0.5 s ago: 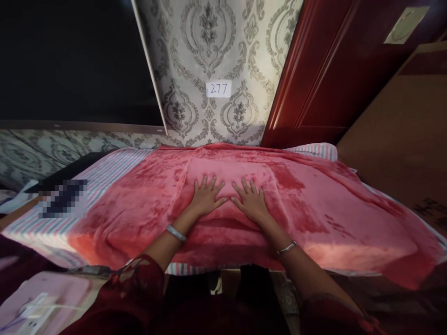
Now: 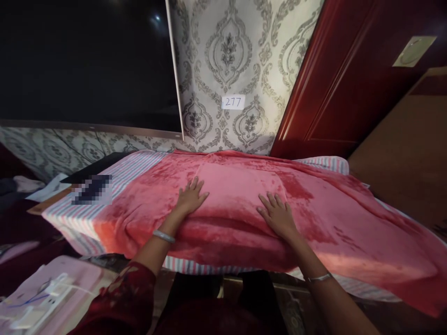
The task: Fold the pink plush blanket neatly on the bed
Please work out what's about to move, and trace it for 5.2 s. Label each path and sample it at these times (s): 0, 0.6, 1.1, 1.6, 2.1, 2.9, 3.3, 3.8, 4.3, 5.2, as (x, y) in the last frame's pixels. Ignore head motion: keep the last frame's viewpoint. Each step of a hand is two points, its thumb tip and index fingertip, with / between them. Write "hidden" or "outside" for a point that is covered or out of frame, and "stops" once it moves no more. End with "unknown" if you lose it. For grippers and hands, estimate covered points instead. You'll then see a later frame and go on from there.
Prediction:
left hand: (208, 192)/(204, 181) (207, 187)/(203, 180) (217, 169)/(213, 165) (217, 170)/(212, 167) (225, 172)/(222, 166) (235, 189)/(233, 177) unknown
right hand: (257, 207)/(258, 196) (259, 199)/(259, 190) (253, 173)/(255, 172) (254, 175)/(255, 174) (251, 172)/(252, 169) (241, 188)/(244, 179) (240, 203)/(241, 191) (292, 216)/(297, 207) (284, 213)/(289, 202) (288, 208)/(287, 202)

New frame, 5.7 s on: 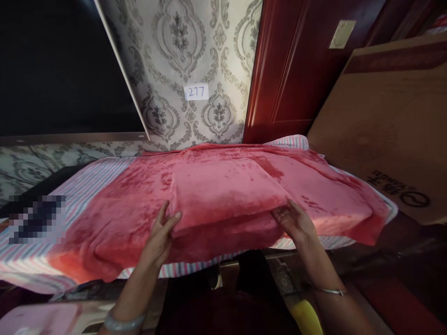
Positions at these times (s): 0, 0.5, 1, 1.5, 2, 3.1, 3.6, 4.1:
folded pink plush blanket: (225, 190) (219, 207) (215, 214) (212, 202) (225, 195) (236, 203) (227, 193) (212, 201)
left hand: (182, 213)/(169, 201) (184, 234)/(166, 214) (163, 212)/(167, 207) unknown
right hand: (284, 200)/(282, 202) (255, 213)/(247, 214) (243, 220)/(246, 217) (244, 216)/(246, 211) (246, 215)/(247, 208) unknown

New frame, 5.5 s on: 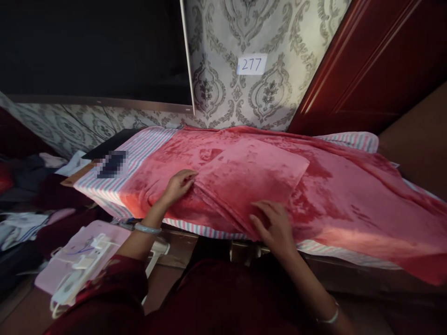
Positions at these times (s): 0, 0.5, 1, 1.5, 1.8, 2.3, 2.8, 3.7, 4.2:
left hand: (195, 179)/(198, 174) (195, 180)/(202, 179) (187, 184)/(196, 178) (189, 182)/(196, 174) (187, 184)/(195, 176) (206, 198)/(212, 184) (212, 197)/(219, 181) (214, 204)/(222, 199) (219, 198)/(222, 193)
right hand: (253, 213)/(251, 204) (243, 207)/(236, 201) (238, 215)/(234, 202) (245, 213)/(232, 202) (241, 218)/(232, 206) (253, 218)/(235, 199) (254, 214)/(237, 194) (257, 204)/(246, 188) (257, 205)/(246, 187)

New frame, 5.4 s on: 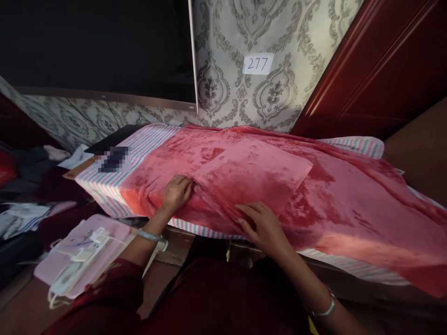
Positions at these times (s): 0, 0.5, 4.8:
left hand: (191, 183)/(193, 183) (216, 189)/(219, 177) unknown
right hand: (241, 217)/(233, 207) (230, 213)/(230, 194) unknown

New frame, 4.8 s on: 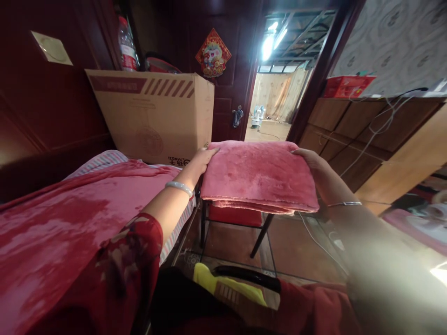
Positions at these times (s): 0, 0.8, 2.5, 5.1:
folded pink plush blanket: (257, 175) (255, 178) (217, 192) hidden
left hand: (224, 147)/(219, 149) (243, 173)/(243, 152) unknown
right hand: (291, 150)/(283, 155) (258, 162)/(257, 147) (79, 307)/(60, 302) unknown

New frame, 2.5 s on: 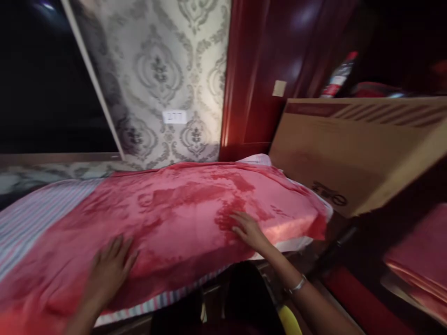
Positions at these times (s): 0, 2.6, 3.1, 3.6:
large unfolded pink plush blanket: (182, 223) (210, 218) (214, 225) (204, 215)
left hand: (129, 255)/(132, 241) outside outside (18, 282)/(26, 275)

